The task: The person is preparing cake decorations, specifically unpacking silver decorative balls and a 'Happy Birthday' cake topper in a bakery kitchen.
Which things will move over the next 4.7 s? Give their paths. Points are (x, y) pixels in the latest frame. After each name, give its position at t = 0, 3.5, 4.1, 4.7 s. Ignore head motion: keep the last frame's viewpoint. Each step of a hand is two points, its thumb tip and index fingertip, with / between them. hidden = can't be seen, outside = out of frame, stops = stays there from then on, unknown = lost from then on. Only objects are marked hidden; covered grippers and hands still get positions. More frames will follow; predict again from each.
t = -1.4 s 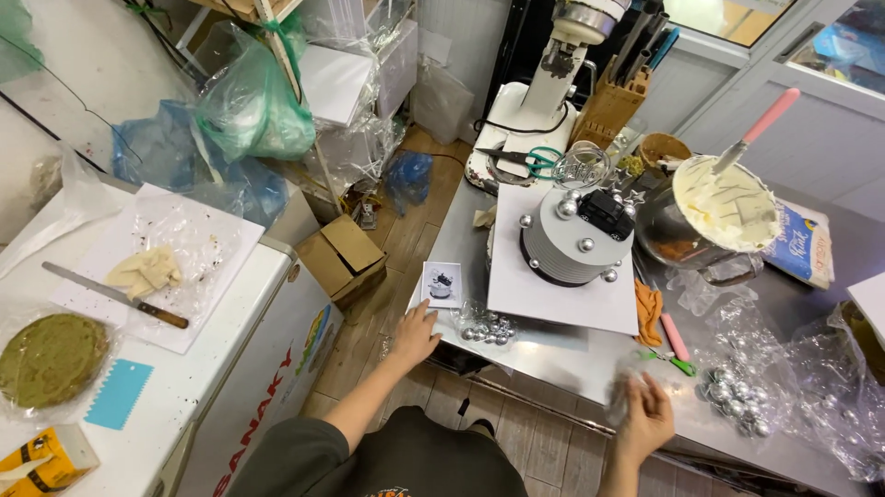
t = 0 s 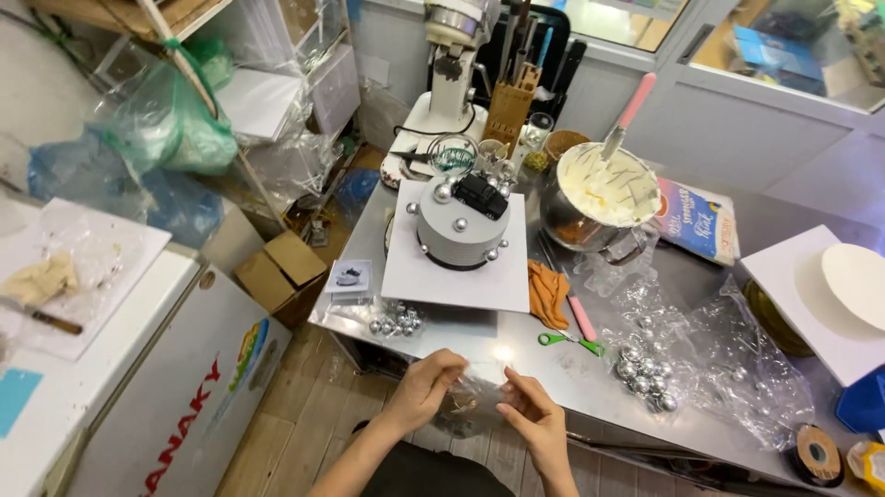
clear bag of small silver ball picks: (467, 398) (467, 352) (498, 334) (498, 334)
right hand: (504, 403)/(508, 370) (535, 367)/(527, 363) (543, 380)/(559, 379) (522, 361)/(526, 358)

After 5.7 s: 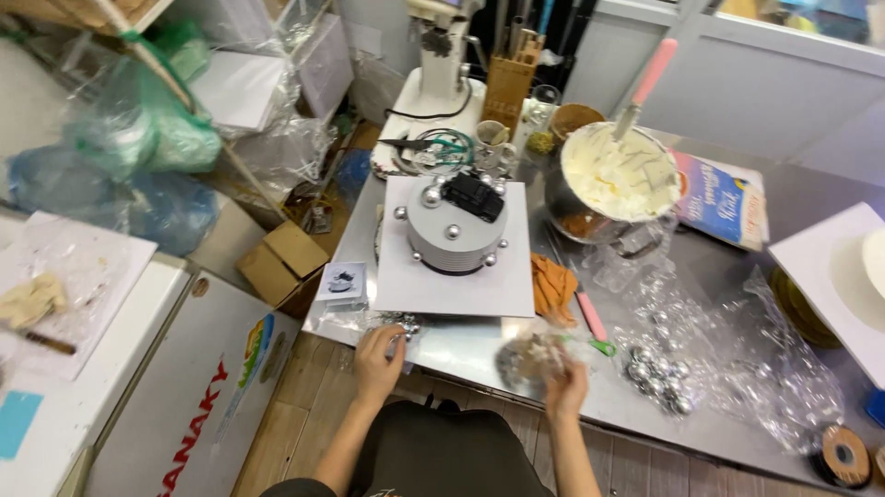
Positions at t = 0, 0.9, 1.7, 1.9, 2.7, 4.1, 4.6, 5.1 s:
clear bag of small silver ball picks: (531, 359) (467, 425) (398, 448) (380, 450) (381, 447) outside outside (505, 456)
clear bag of medium silver balls: (404, 329) (449, 384) (405, 412) (384, 406) (406, 390) (442, 458) (484, 448) (476, 405)
left hand: (403, 339)/(401, 330) (429, 383)/(416, 377) (389, 407)/(396, 399) (387, 388)/(381, 385) (413, 409)/(416, 389) (398, 257)/(388, 234) (408, 248)/(396, 223) (405, 247)/(395, 225)
right hand: (571, 361)/(567, 356) (493, 387)/(491, 364) (433, 398)/(434, 388) (421, 397)/(425, 393) (426, 398)/(437, 369) (479, 418)/(489, 378) (516, 412)/(532, 382) (509, 363)/(519, 345)

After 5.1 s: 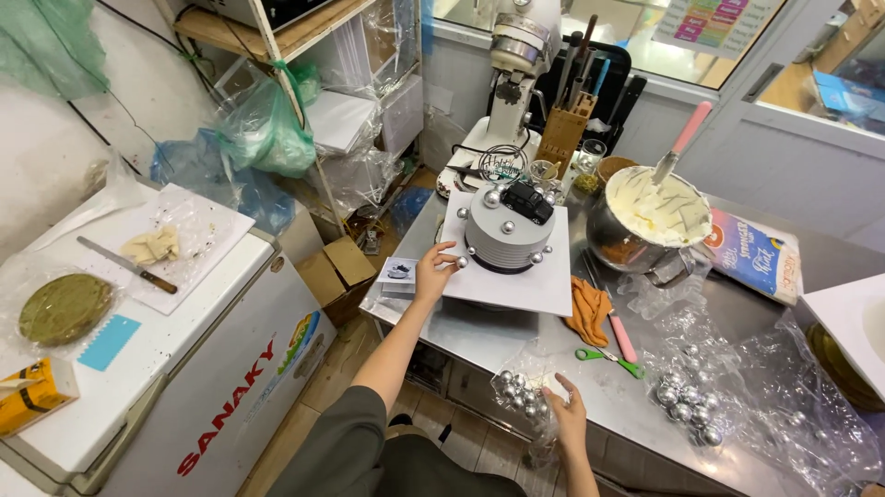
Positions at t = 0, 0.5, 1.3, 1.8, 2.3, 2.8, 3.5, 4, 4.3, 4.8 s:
clear bag of small silver ball picks: (545, 449) hidden hidden (539, 413) (551, 354) (539, 347) stops
clear bag of medium silver balls: (521, 393) (532, 433) (526, 430) (511, 357) (500, 302) stops
silver decorative ball: (462, 261) (454, 256) (461, 252) (474, 305) (433, 338) (481, 365) (507, 385) (502, 379) (493, 373) (491, 363)
small silver decorative ball: (472, 250) (472, 250) (472, 250) (472, 250) (472, 250) (472, 250) (469, 258) (462, 258) (458, 259) (451, 265)
left hand: (460, 264)/(455, 242) (450, 258)/(448, 234) (454, 253)/(449, 231) (469, 307)/(469, 301) (438, 348)/(438, 332) (480, 373)/(478, 367) (482, 287)/(470, 280) (483, 291)/(473, 288) (483, 293)/(473, 288) (478, 302)/(469, 298)
right hand: (546, 389)/(557, 376) (556, 434)/(569, 422) (546, 433)/(560, 419) (560, 354)/(558, 348) (613, 357)/(603, 345) (501, 383)/(499, 371) (515, 414)/(524, 406) (515, 414)/(523, 406) (508, 407)/(516, 399) (508, 399)/(516, 390)

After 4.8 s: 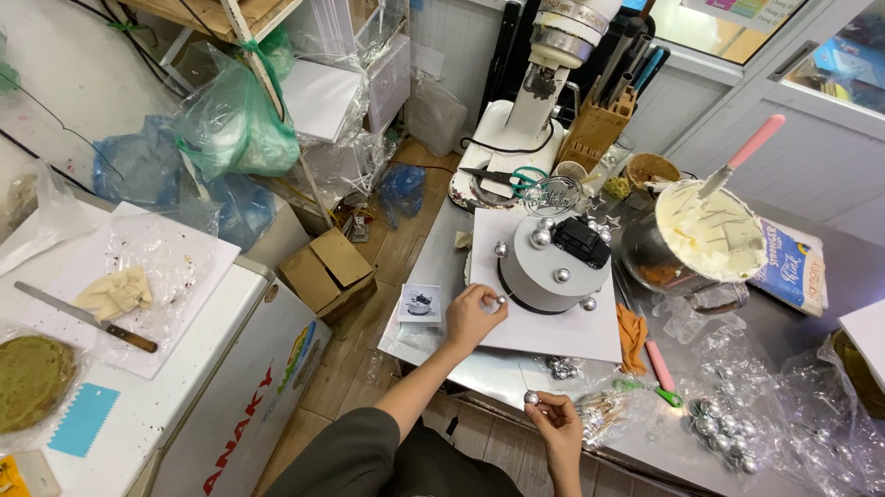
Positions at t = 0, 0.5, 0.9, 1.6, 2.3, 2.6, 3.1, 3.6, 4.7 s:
gray cake with toy car on white board: (555, 269) (555, 269) (581, 270) (582, 274) (617, 276) (607, 277) (607, 284) (628, 307) (628, 307)
silver decorative ball: (531, 398) (536, 329) (541, 321) (553, 301) stops
small silver decorative ball: (501, 300) (496, 370) (502, 389) (510, 396) (528, 345) (512, 296) (568, 215) (578, 227) (601, 226)
left hand: (504, 306)/(494, 301) (494, 378)/(490, 367) (495, 397)/(492, 387) (500, 407)/(499, 399) (508, 354)/(507, 344) (490, 304)/(489, 292) (540, 218)/(544, 209) (542, 222)/(560, 224) (508, 278)/(522, 269)
right hand: (530, 408)/(538, 398) (530, 340)/(540, 331) (531, 331)/(549, 327) (545, 338)/(565, 348) (547, 379)/(555, 357) (559, 371)/(576, 353) (548, 382)/(563, 360) (547, 385)/(561, 361) (564, 394)/(573, 379)

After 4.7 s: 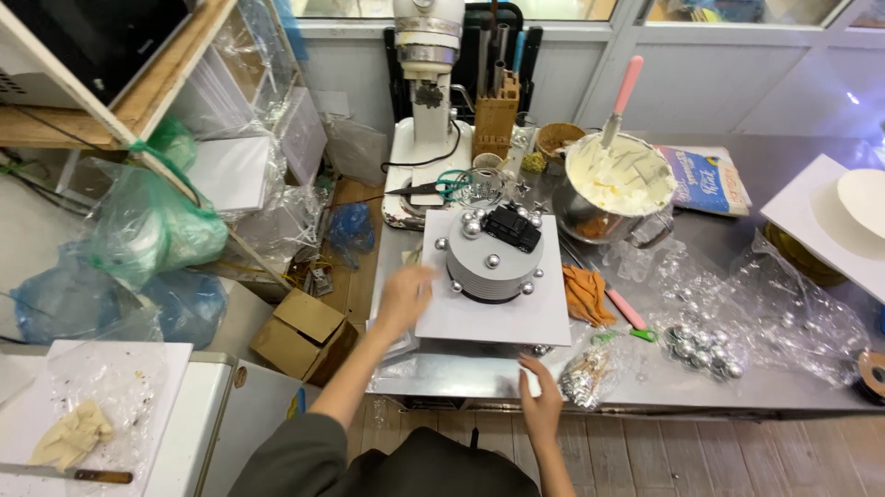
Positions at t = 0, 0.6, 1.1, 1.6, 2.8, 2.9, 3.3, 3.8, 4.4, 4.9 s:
clear bag of small silver ball picks: (586, 377) (555, 365) (587, 425) (705, 446) (837, 243) stops
clear bag of medium silver balls: (539, 351) (539, 351) (542, 360) (545, 370) (765, 370) (771, 367) (782, 400) (795, 387) (793, 422) outside
large clear plastic bag: (795, 315) (795, 315) (795, 315) (795, 315) (795, 315) (795, 315) (795, 315) (795, 315) (795, 315) (752, 283)
left hand: (429, 288)/(439, 275) (449, 381)/(459, 356) (550, 386)/(539, 347) (519, 390)/(515, 355) (706, 323)/(701, 328) (719, 331)/(714, 336) (688, 333)/(684, 332) (730, 357)/(735, 341) (705, 326)/(687, 302) (755, 299)/(768, 300)
right hand: (521, 374)/(523, 357) (558, 371)/(590, 376) (588, 440)/(593, 439) (693, 456)/(705, 451) (764, 355)/(755, 328) (758, 352)/(749, 335) (803, 352)/(799, 350) (784, 381)/(788, 359) (809, 424)/(807, 413) outside

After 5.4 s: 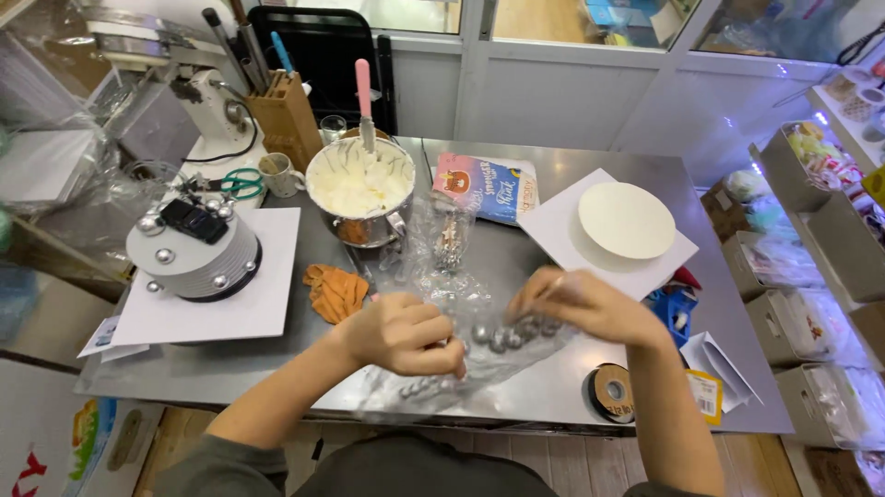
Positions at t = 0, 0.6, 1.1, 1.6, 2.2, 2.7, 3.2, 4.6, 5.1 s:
clear bag of large silver balls: (457, 364) (457, 364) (457, 364) (457, 364) (481, 347) (323, 328) outside hidden hidden
large clear plastic bag: (442, 376) (404, 411) (403, 431) (390, 422) (403, 425) (374, 406) (332, 452) (315, 425) (314, 431)
left hand: (473, 359)/(452, 347) (418, 471)/(388, 458) (372, 477)/(361, 479) (390, 467)/(364, 466) (400, 466)/(371, 465) (395, 420)/(371, 396) (355, 439)/(325, 402) (433, 432)/(411, 412) (393, 390)/(368, 378)
right hand: (539, 304)/(534, 306) (480, 286)/(472, 295) (486, 302)/(487, 295) (530, 303)/(533, 293) (491, 322)/(495, 309) (529, 315)/(539, 320) (521, 417)/(505, 391) (308, 418)/(303, 412) (356, 410)/(349, 407)

